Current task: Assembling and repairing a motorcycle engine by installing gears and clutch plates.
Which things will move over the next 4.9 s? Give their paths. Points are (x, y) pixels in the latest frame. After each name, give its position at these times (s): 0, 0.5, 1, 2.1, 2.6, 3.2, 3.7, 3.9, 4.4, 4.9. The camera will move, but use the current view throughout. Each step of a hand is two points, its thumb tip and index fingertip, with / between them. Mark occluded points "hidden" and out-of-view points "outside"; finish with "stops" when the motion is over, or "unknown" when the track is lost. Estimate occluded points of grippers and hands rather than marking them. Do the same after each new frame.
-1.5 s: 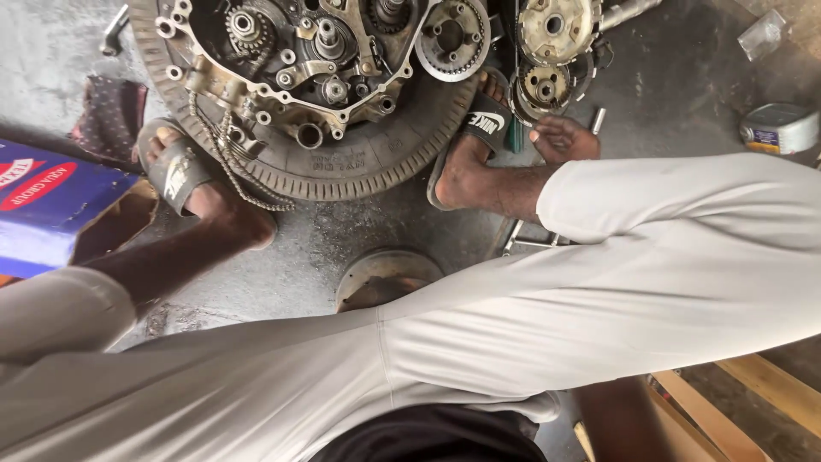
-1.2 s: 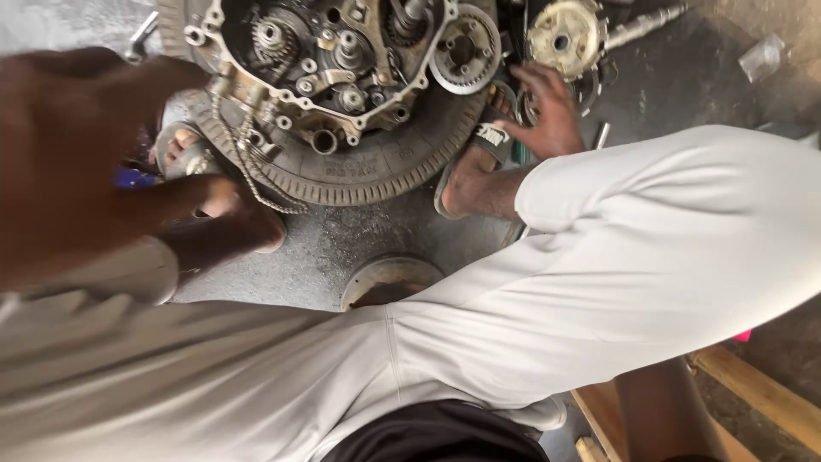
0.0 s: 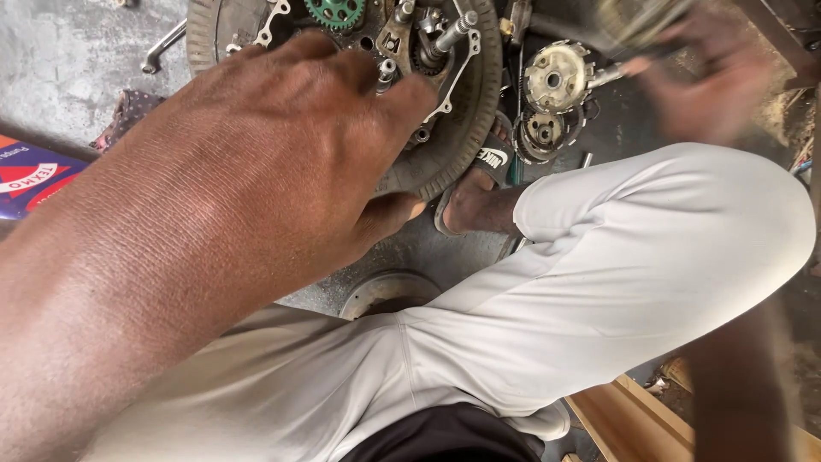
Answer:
clutch pressure plate with four posts: (638, 15) (517, 92) (245, 38) (168, 73) (132, 97) (160, 110) (152, 117) (149, 116) (157, 116) (166, 118)
slotted metal clutch basket: (557, 77) (557, 77) (557, 77) (559, 7) outside (340, 66) (362, 50) (361, 56) (358, 53) (344, 52)
thin steel clutch ring: hidden (513, 113) (238, 32) (132, 55) (93, 92) (98, 103) (73, 104) (71, 103) (94, 104) (103, 105)
left hand: (402, 207)/(395, 98) (435, 127)/(403, 18) (172, 22)/(207, 21) (89, 51)/(39, 5) (52, 99)/outside (72, 105)/outside (60, 127)/outside (61, 127)/outside (86, 122)/(8, 36) (94, 125)/(15, 27)
right hand: (624, 57)/(659, 33) (614, 201)/(602, 100) (549, 56)/outside (558, 55)/outside (467, 52)/outside (397, 136)/(304, 29) (415, 130)/(327, 8) (408, 129)/(338, 23) (420, 102)/(342, 32) (374, 59)/(368, 2)

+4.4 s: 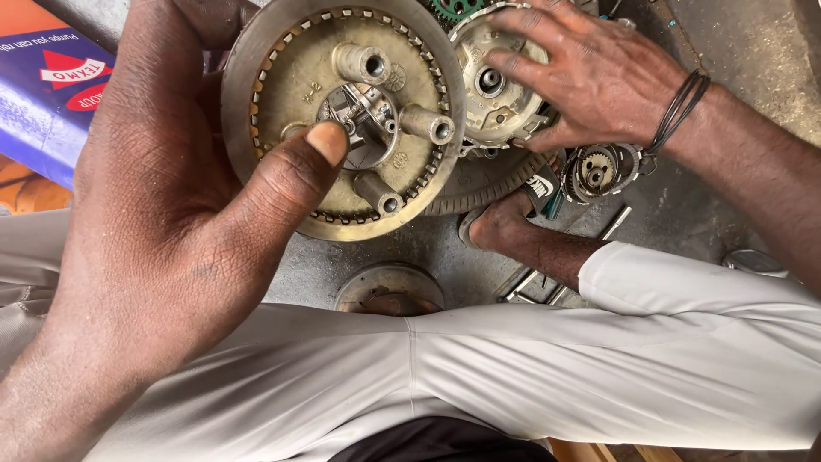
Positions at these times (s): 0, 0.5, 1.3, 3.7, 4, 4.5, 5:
clutch pressure plate with four posts: (346, 119) (356, 125) (368, 123) hidden (314, 68) (477, 179) (578, 279)
thin steel clutch ring: (344, 119) (356, 126) (368, 132) hidden (294, 65) (486, 181) (605, 284)
left hand: (335, 140)/(287, 23) (350, 149)/(299, 18) (353, 148)/(310, 20) unknown
right hand: (535, 146)/(492, 57) (521, 97)/(537, 40) (527, 28)/(524, 14) (486, 155)/(475, 37) (480, 158)/(467, 12) (572, 180)/(558, 78) (668, 254)/(668, 201)

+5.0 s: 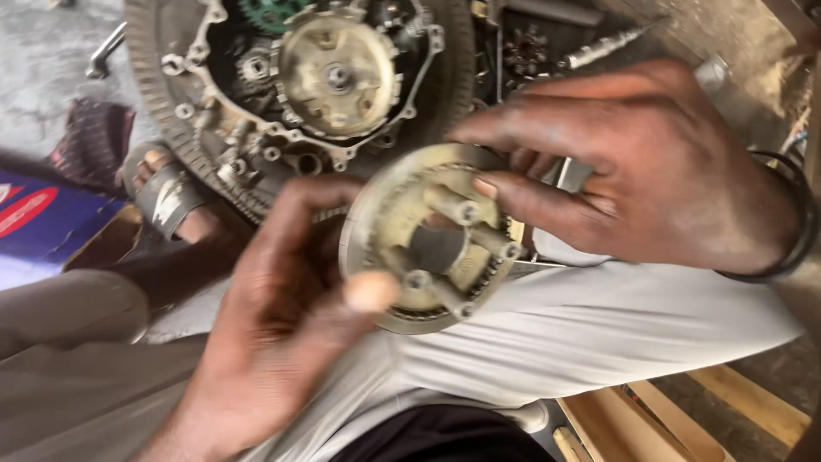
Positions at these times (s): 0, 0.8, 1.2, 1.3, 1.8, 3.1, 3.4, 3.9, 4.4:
clutch pressure plate with four posts: (434, 240) (420, 205) (418, 202) (417, 206) (410, 211) (380, 175) stops
thin steel clutch ring: (428, 240) (409, 201) (404, 199) (402, 199) (451, 104) (435, 203) (431, 197) stops
bunch of dark clutch friction rings: (530, 117) (530, 117) (530, 117) (530, 117) (530, 117) (530, 117) (541, 108) (570, 97) (584, 110)
left hand: (407, 306)/(390, 214) (353, 188)/(422, 150) (357, 187)/(428, 163) (363, 191)/(415, 162) (394, 203)/(401, 200) (422, 198)/(440, 164) (426, 194)/(428, 155) (428, 194)/(421, 153) (436, 195)/(426, 153)
right hand: (498, 188)/(476, 136) (442, 176)/(419, 138) (432, 170)/(429, 145) (450, 175)/(444, 158) (490, 109)/(477, 94) unknown

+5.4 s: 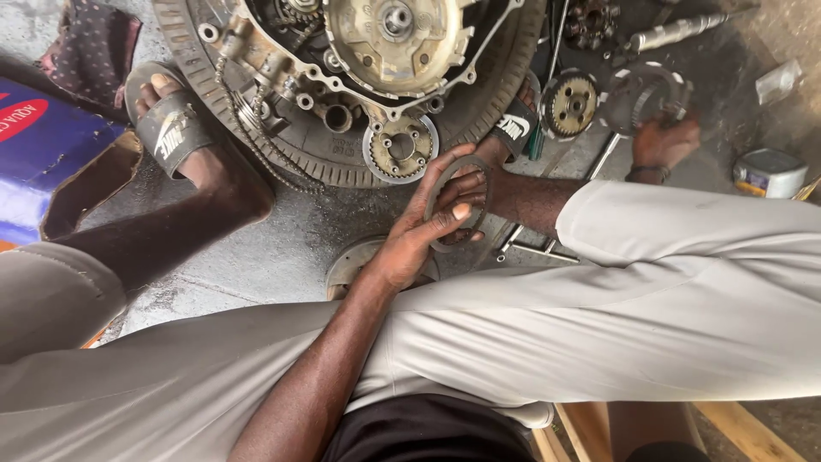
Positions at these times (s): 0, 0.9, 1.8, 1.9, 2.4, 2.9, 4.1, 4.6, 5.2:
thin steel clutch ring: (458, 201) (447, 190) (443, 182) (441, 179) (429, 192) (439, 172) (425, 216) (421, 211) (415, 207)
splined clutch hub with stacked plates: (570, 104) (570, 104) (563, 102) (566, 103) (697, 57) (730, 134) (462, 216) (453, 210) (439, 209)
bunch of dark clutch friction rings: (644, 99) (556, 173) stops
left hand: (462, 210)/(461, 148) (447, 191)/(444, 133) (458, 193)/(448, 137) (463, 194)/(449, 137) (422, 179)/(429, 151) (441, 178)/(453, 156) (384, 239)/(433, 119) (393, 243)/(421, 119) (409, 228)/(415, 122)
right hand: (664, 114)/(674, 100) (585, 130)/(633, 100) (538, 135)/(586, 69) (538, 136)/(587, 72) (671, 101)/(720, 33) (648, 234)/(691, 90) (482, 293)/(425, 155) (480, 287)/(426, 141) (465, 285)/(422, 142)

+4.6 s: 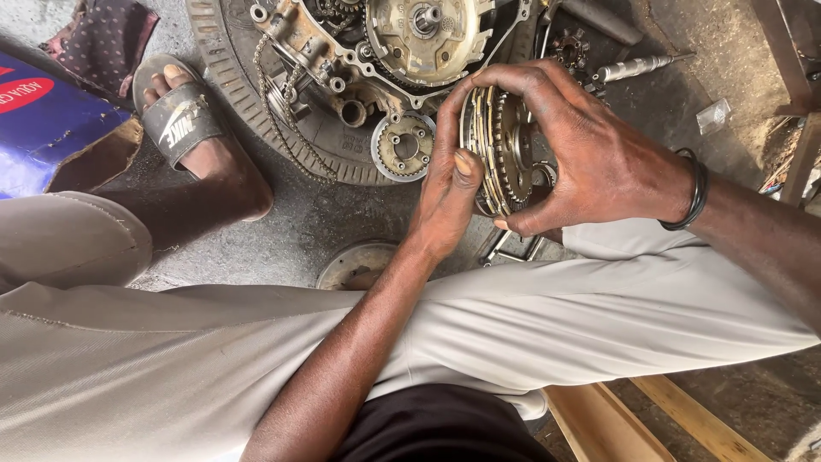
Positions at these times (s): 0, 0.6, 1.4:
left hand: (460, 164)/(465, 78) (469, 157)/(459, 82) (478, 154)/(460, 78)

